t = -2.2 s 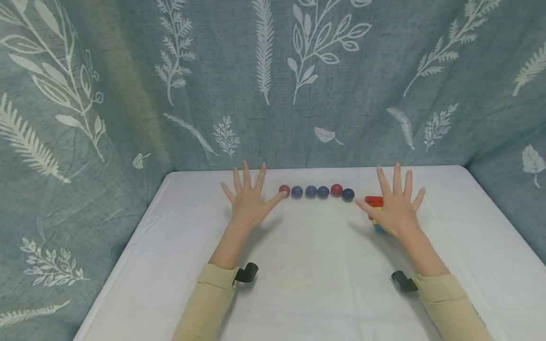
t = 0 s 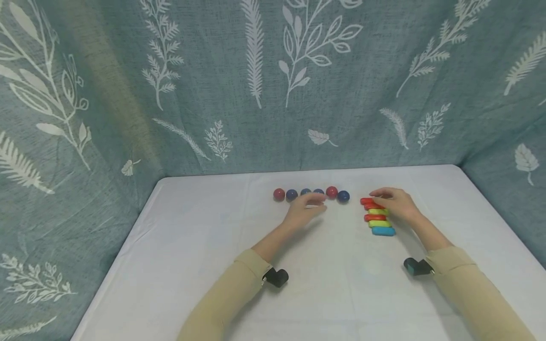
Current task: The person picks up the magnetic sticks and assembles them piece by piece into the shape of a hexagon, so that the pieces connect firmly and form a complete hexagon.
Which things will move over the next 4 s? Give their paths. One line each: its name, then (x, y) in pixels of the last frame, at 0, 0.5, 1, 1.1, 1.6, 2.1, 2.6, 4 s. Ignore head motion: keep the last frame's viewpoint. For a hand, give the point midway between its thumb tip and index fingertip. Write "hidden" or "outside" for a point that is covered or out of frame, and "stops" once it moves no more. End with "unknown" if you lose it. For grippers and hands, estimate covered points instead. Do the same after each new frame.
dark blue magnetic ball: (343, 197) (343, 197) (343, 197) (343, 197) (344, 198) (346, 205) (347, 210) (285, 259)
left hand: (313, 201) (329, 197) (333, 191) (333, 192) (337, 196) (338, 204) (337, 209) (279, 256)

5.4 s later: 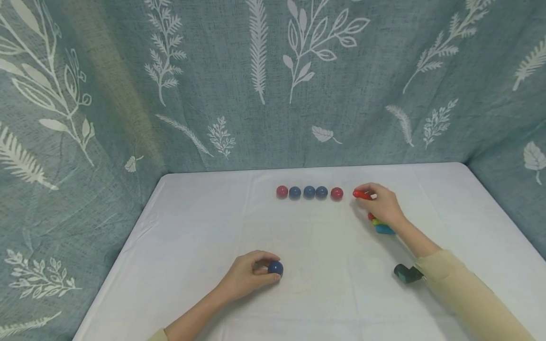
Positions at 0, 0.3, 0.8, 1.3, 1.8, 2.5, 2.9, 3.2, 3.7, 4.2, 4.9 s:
red magnetic stick: (363, 195) (350, 206) (323, 231) (301, 257) (297, 263) stops
red magnetic ball: (337, 193) (337, 193) (337, 193) (337, 193) (337, 193) (337, 193) (337, 193) (337, 193) (337, 192) (337, 193) (331, 209)
right hand: (344, 194) (331, 204) (303, 231) (284, 257) (278, 262) (283, 254) (308, 215) (323, 197) (324, 190) (324, 191) (317, 209)

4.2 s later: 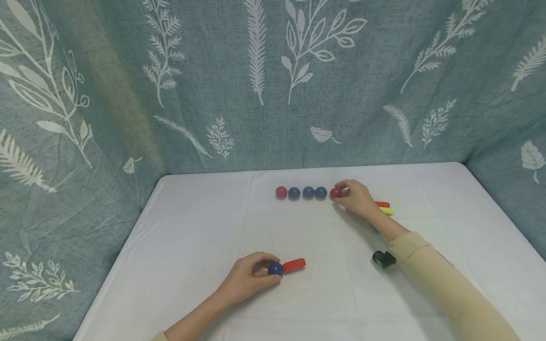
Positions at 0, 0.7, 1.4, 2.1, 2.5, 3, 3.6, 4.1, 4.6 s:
red magnetic ball: (336, 193) (330, 210) (316, 250) (313, 257) stops
left hand: (270, 266) (270, 267) (270, 267) (270, 267) (280, 258) (294, 260) stops
right hand: (323, 192) (317, 210) (302, 249) (298, 256) (298, 256) (300, 256) (352, 204) (365, 201) (362, 198)

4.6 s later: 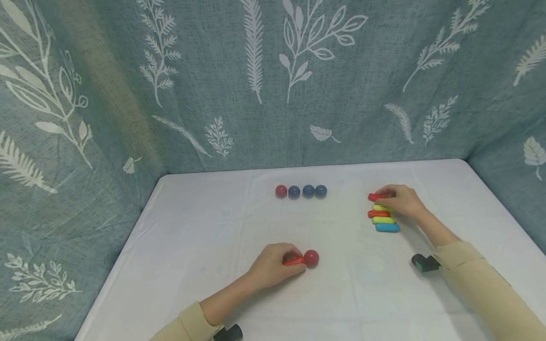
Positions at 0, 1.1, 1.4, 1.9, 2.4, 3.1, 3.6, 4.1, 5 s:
red magnetic stick: (378, 196) (342, 222) (335, 231) (330, 249) (332, 254) (331, 254) (331, 253) (331, 253) (326, 257)
left hand: (292, 260) (293, 260) (293, 260) (293, 260) (294, 260) (308, 255) (310, 255) (309, 255) (306, 258)
right hand: (362, 197) (328, 221) (321, 232) (315, 248) (316, 252) (315, 253) (316, 252) (315, 252) (313, 238)

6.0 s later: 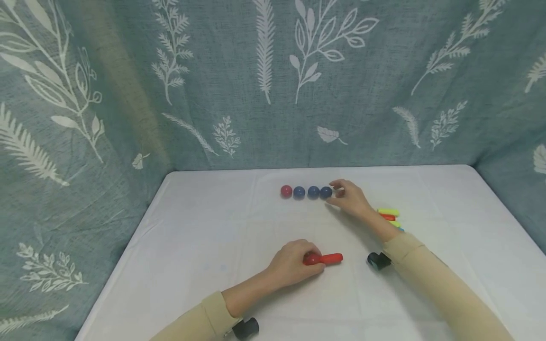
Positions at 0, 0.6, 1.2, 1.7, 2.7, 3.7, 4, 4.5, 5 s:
red magnetic ball: (311, 259) (311, 259) (310, 259) (309, 259) (298, 255) hidden hidden hidden hidden
red magnetic stick: (331, 259) (331, 258) (330, 258) (329, 258) (316, 251) (312, 252) stops
dark blue magnetic ball: (326, 192) (326, 192) (326, 192) (329, 205) (334, 244) (327, 248) (325, 250) stops
left hand: (310, 259) (310, 259) (308, 259) (307, 259) (297, 254) (311, 248) (310, 249) stops
right hand: (317, 191) (314, 193) (315, 193) (316, 206) (320, 245) (314, 246) (332, 228) (372, 208) (371, 207)

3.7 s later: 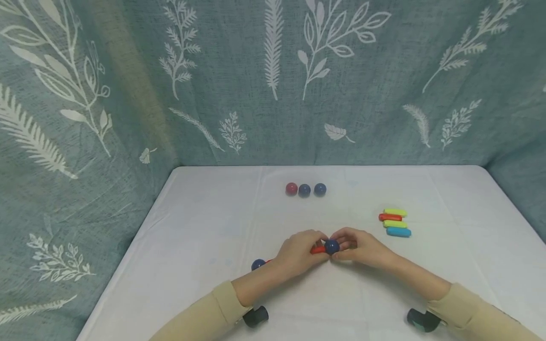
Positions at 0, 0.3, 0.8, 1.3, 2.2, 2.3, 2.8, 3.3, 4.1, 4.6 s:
dark blue magnetic ball: (258, 265) (257, 265) (256, 266) (256, 266) (253, 267) (253, 267) (253, 267) (252, 267) (240, 269) (240, 269)
red magnetic stick: (269, 261) (268, 261) (267, 262) (266, 262) (264, 262) (264, 262) (264, 263) (263, 262) (257, 263) (258, 264)
dark blue magnetic ball: (332, 246) (331, 248) (330, 248) (329, 250) (327, 250) (327, 250) (327, 250) (326, 249) (315, 248) (315, 249)
yellow magnetic stick: (395, 211) (395, 211) (391, 210) (392, 208) (357, 223) (353, 227) (347, 242) (344, 247) (332, 248) (332, 249)
right hand: (319, 244) (337, 227) (379, 208) (377, 206) (342, 222) (338, 226) (332, 241) (329, 246) (316, 205) (308, 187)

